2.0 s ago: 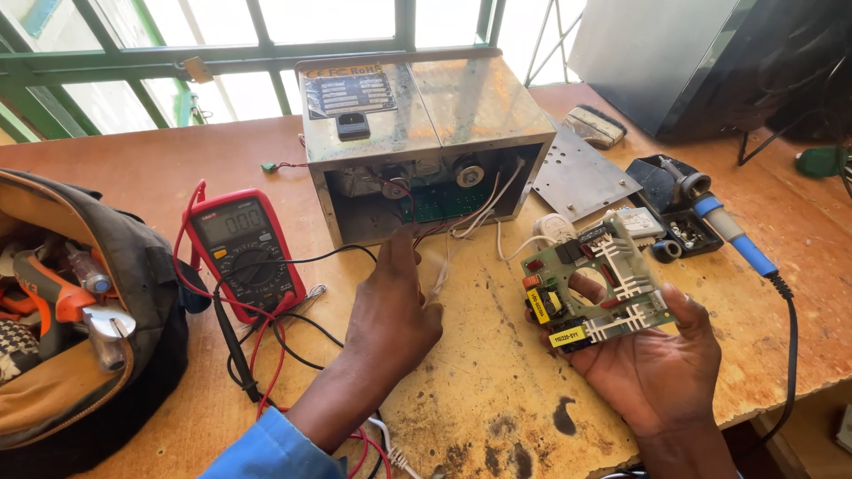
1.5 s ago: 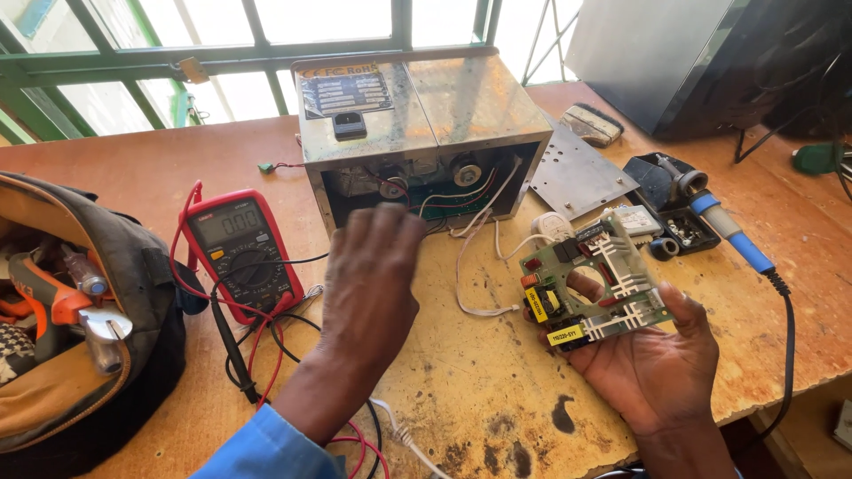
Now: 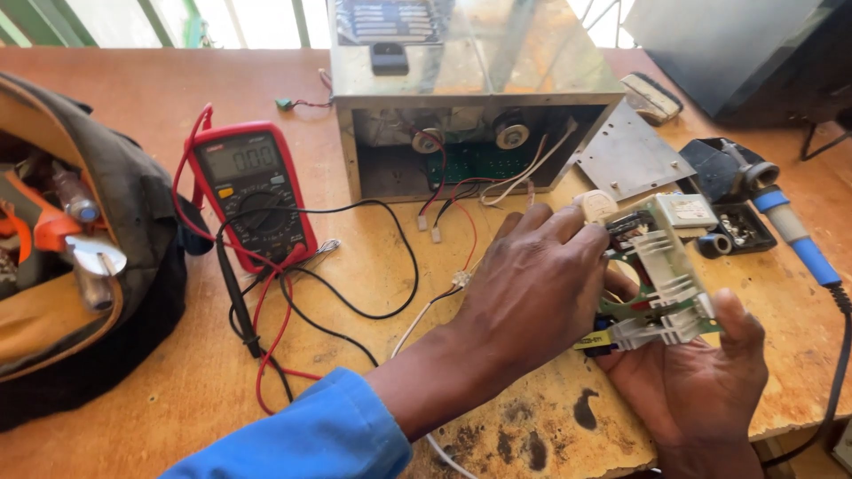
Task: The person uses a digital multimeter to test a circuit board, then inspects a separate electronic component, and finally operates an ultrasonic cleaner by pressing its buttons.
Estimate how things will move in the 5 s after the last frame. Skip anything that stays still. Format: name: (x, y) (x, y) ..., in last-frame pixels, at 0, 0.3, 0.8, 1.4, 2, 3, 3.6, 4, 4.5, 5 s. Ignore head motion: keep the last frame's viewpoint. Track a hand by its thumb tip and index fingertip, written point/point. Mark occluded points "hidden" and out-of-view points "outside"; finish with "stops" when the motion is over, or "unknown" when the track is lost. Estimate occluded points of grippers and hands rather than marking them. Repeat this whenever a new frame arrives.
green circuit board: (642, 282) (638, 279) (637, 278) (631, 281) (618, 285) (613, 275) (565, 267) (542, 269) (541, 281) (553, 284)
white power cord with plug: (596, 206) (596, 206) (596, 206) (596, 206) (596, 206) (596, 206) (596, 206) (596, 206) (596, 206) (614, 226)
left hand: (603, 261)/(589, 268) (604, 263)/(590, 269) (611, 263)/(585, 269) (598, 267)/(594, 173) (584, 276)/(588, 225) (563, 269)/(586, 216) (471, 262)/(482, 196) (463, 307)/(458, 239) (448, 276)/(454, 239) (504, 333)/(510, 279)
right hand: (726, 291)/(631, 252) (709, 301)/(628, 247) (706, 298)/(625, 243) (683, 309)/(604, 226) (676, 312)/(592, 271) (675, 301)/(591, 241) (540, 314)/(611, 234) (508, 326)/(597, 233) (544, 327)/(599, 247) (601, 238)/(635, 223)

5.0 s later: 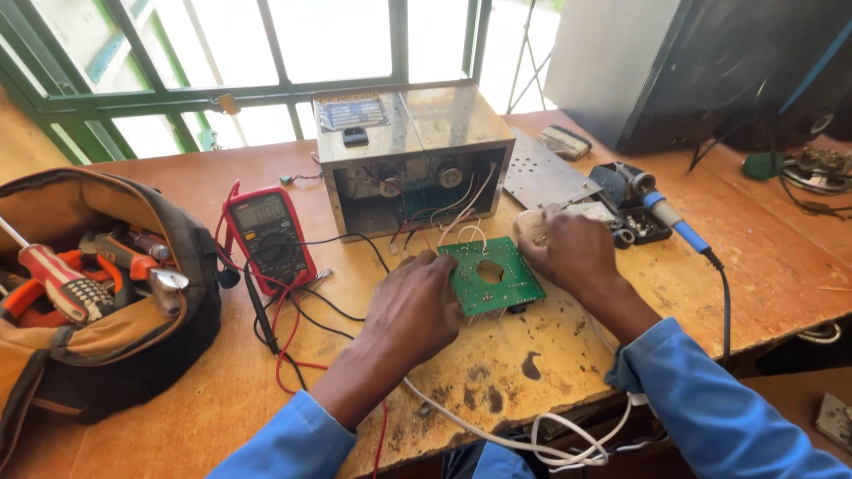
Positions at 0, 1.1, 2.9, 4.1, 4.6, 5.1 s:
steel ultrasonic cleaner: (410, 157) (410, 157) (410, 157) (416, 151) (431, 118) (443, 94)
white power cord with plug: (530, 230) (634, 417) (433, 352) stops
left hand: (450, 308)/(452, 272) (604, 469)/(610, 415) unknown
right hand: (516, 238)/(544, 226) (602, 424)/(638, 402) (658, 397)/(648, 369) (495, 172)/(494, 179) (503, 181)/(494, 183) (504, 199)/(492, 212)

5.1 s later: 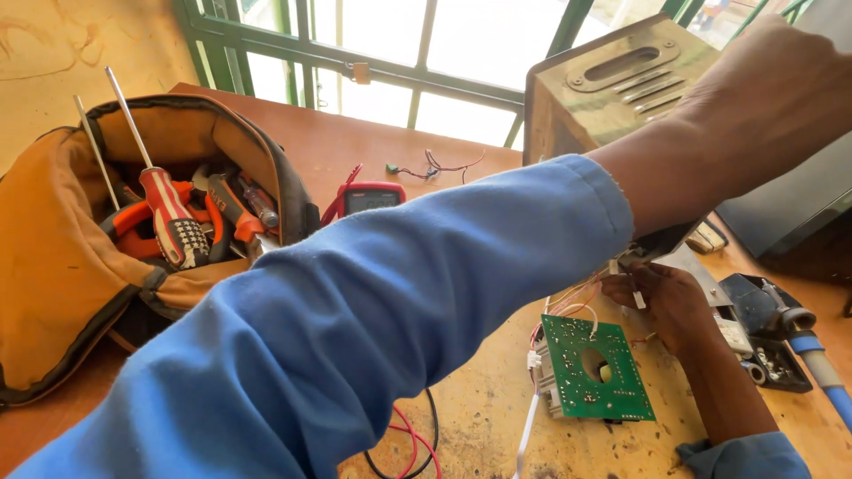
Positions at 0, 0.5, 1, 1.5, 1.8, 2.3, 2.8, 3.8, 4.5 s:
steel ultrasonic cleaner: (619, 133) (617, 134) (631, 138) (655, 158) (650, 157) (659, 139) (588, 143) (570, 175) (567, 169)
left hand: (792, 100)/(798, 147) (746, 120)/(775, 138) (763, 120)/(761, 127) (569, 126)/(548, 115) (559, 122)/(562, 134) (618, 74)/(599, 88) (606, 65)/(587, 74) (617, 150)/(601, 136) (608, 147)/(593, 142)
right hand: (637, 267)/(615, 275) (667, 272)/(638, 275) (734, 146)/(723, 179) (744, 158)/(718, 156) (742, 157)/(715, 151) (717, 190)/(722, 176) (647, 212)/(632, 191) (665, 175)/(627, 196) (609, 241)/(626, 278)

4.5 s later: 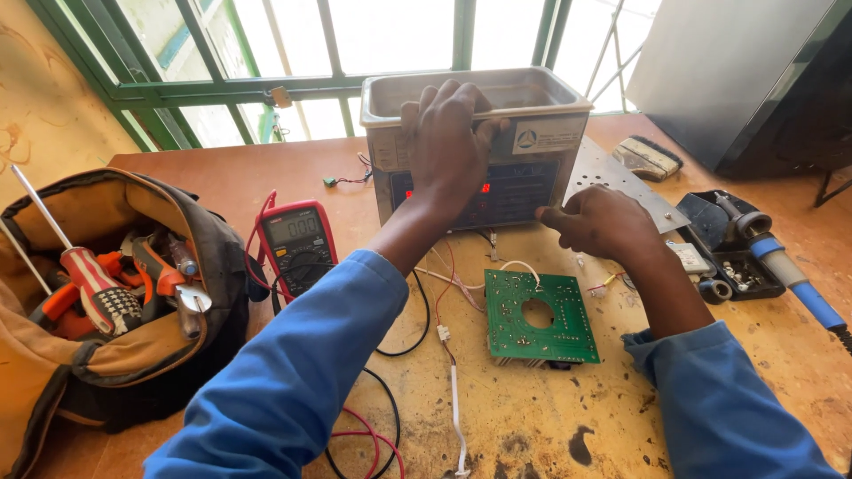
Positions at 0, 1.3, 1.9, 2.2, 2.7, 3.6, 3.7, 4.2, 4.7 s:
left hand: (504, 122)/(487, 122) (505, 144)/(488, 137) (412, 198)/(364, 118) (412, 237)/(358, 164) (414, 229)/(371, 176) (411, 227)/(375, 189) stops
right hand: (538, 212)/(567, 243) (527, 242)/(495, 249) (499, 220)/(523, 211) (516, 188)/(554, 133) (513, 197)/(578, 114) (502, 202)/(565, 125) stops

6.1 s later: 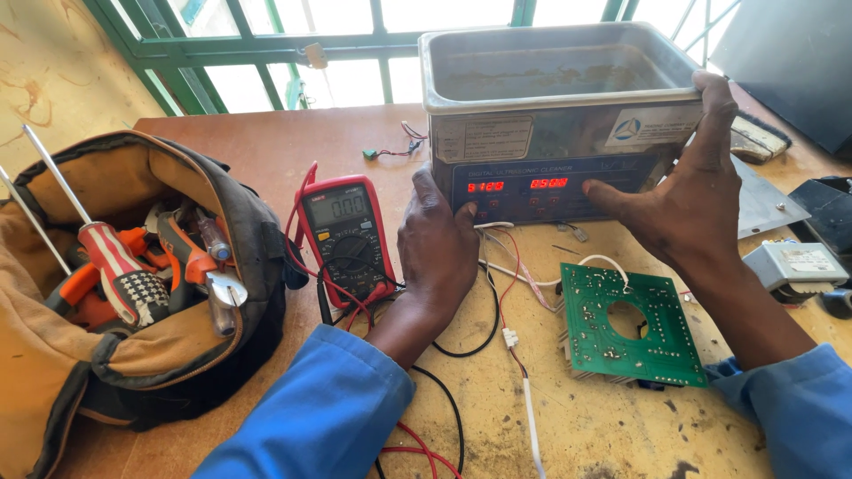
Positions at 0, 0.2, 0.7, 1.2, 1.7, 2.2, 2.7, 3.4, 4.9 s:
left hand: (468, 207)/(437, 180) (467, 206)/(436, 181) (473, 204)/(429, 173) (469, 206)/(434, 179) (468, 209)/(433, 176) (490, 207)/(438, 179) stops
right hand: (589, 186)/(694, 86) (592, 186)/(693, 88) (595, 187)/(701, 77) stops

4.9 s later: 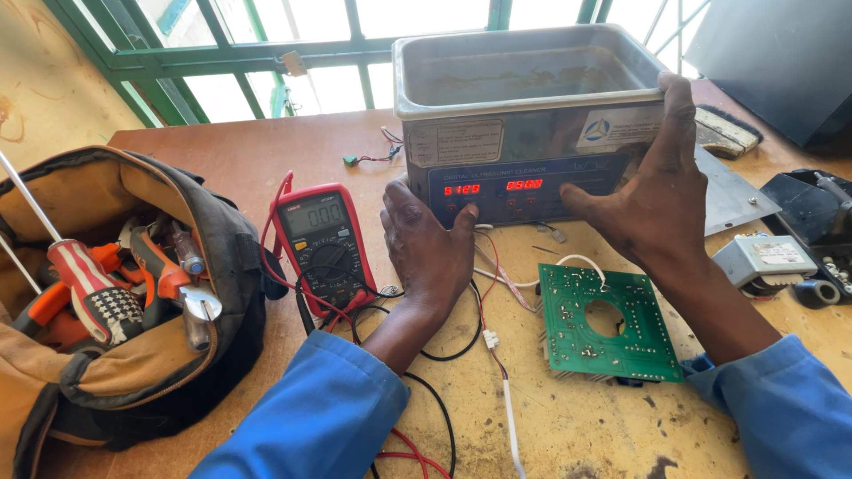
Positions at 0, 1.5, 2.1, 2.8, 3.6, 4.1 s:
left hand: (470, 208)/(416, 191) (468, 211)/(415, 189) (469, 212)/(414, 189) (472, 214)/(416, 192) (497, 226)/(415, 196) (503, 220)/(403, 189)
right hand: (567, 190)/(669, 80) (565, 191)/(670, 77) (566, 191)/(673, 77) (537, 208)/(679, 82) (541, 207)/(680, 81) (543, 203)/(681, 82)

